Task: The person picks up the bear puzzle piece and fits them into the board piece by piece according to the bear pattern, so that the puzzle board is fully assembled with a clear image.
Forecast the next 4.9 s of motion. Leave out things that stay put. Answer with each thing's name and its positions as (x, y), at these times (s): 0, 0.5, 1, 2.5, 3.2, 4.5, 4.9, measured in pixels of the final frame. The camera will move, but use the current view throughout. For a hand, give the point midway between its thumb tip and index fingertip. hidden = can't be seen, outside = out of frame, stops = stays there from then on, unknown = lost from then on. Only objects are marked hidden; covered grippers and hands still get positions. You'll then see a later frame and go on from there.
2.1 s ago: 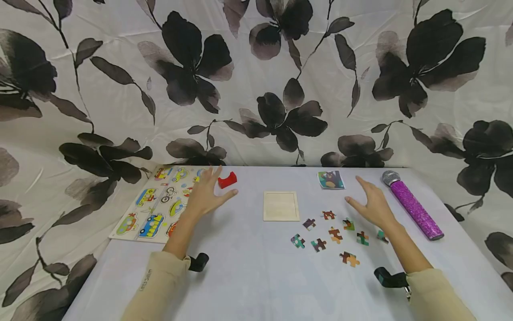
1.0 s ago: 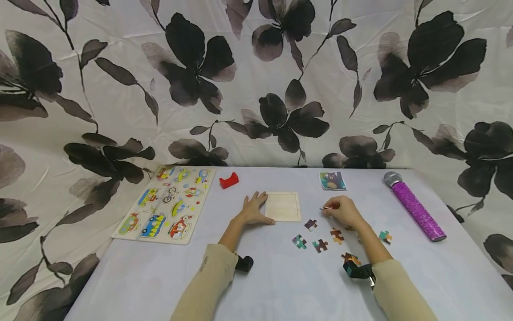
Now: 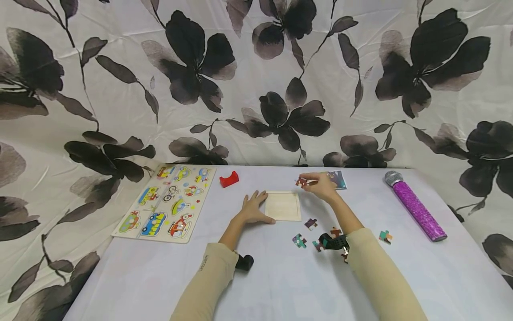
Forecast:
brown bear-head puzzle piece: (301, 183) (290, 190) (283, 196) stops
dark purple puzzle piece: (311, 224) (311, 224) (311, 224) (311, 224) (311, 222) (305, 190) (300, 197)
right hand: (294, 181) (283, 189) (275, 194) (325, 206) (305, 219) (300, 190) (295, 190)

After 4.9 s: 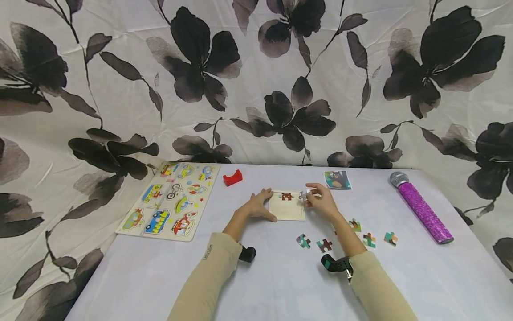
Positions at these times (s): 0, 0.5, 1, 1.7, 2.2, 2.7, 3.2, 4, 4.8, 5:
left hand: (268, 204) (268, 204) (272, 206) (272, 207) (279, 196) stops
right hand: (300, 190) (294, 191) (289, 193) stops

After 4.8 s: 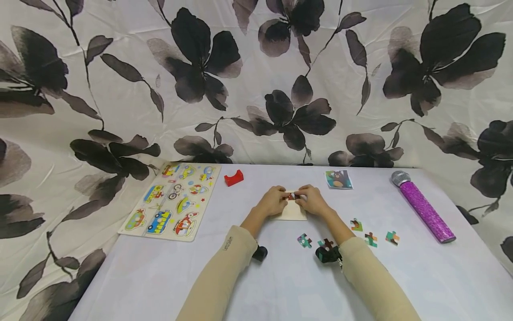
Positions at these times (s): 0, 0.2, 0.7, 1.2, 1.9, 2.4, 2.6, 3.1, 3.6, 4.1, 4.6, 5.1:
green and brown puzzle piece: (357, 225) (357, 225) (357, 225) (357, 225) (357, 225) (357, 225) (357, 225) (352, 222) (338, 206) (323, 196) (307, 194) (282, 194)
left hand: (280, 197) (281, 196) (274, 201) (270, 204) stops
right hand: (288, 195) (288, 195) (288, 196) (289, 195) (318, 201) (351, 223) (352, 225) (344, 223) (331, 204) (315, 196) (299, 191) (275, 190)

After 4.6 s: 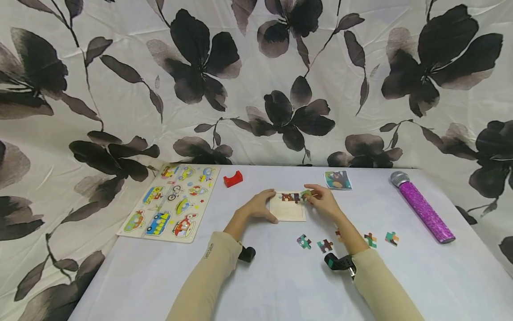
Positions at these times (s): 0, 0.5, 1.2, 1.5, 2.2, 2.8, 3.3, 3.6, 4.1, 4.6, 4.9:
green and brown puzzle piece: (306, 194) (281, 194) (279, 197) stops
right hand: (298, 192) (274, 190) (272, 194) (268, 198) stops

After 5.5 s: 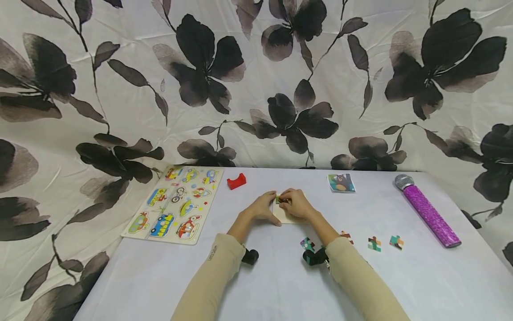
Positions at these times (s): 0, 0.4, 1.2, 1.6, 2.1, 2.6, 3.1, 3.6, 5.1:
brown and orange puzzle piece: (346, 236) (346, 236) (346, 236) (346, 236) (346, 236) (346, 236) (346, 236) hidden (344, 218)
right hand: (272, 201) (272, 201) (271, 201) (270, 201) (270, 201) (271, 201) (273, 200) (297, 198) (334, 215)

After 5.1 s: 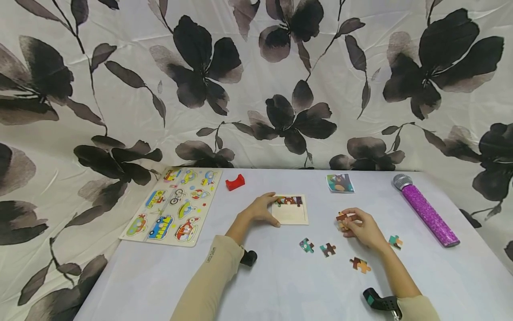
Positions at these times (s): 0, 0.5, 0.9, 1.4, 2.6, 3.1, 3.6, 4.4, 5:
brown and orange puzzle piece: (343, 218) (330, 202) (319, 200) (298, 204) (289, 204) stops
right hand: (333, 216) (325, 202) (315, 199) (290, 204) (277, 210) stops

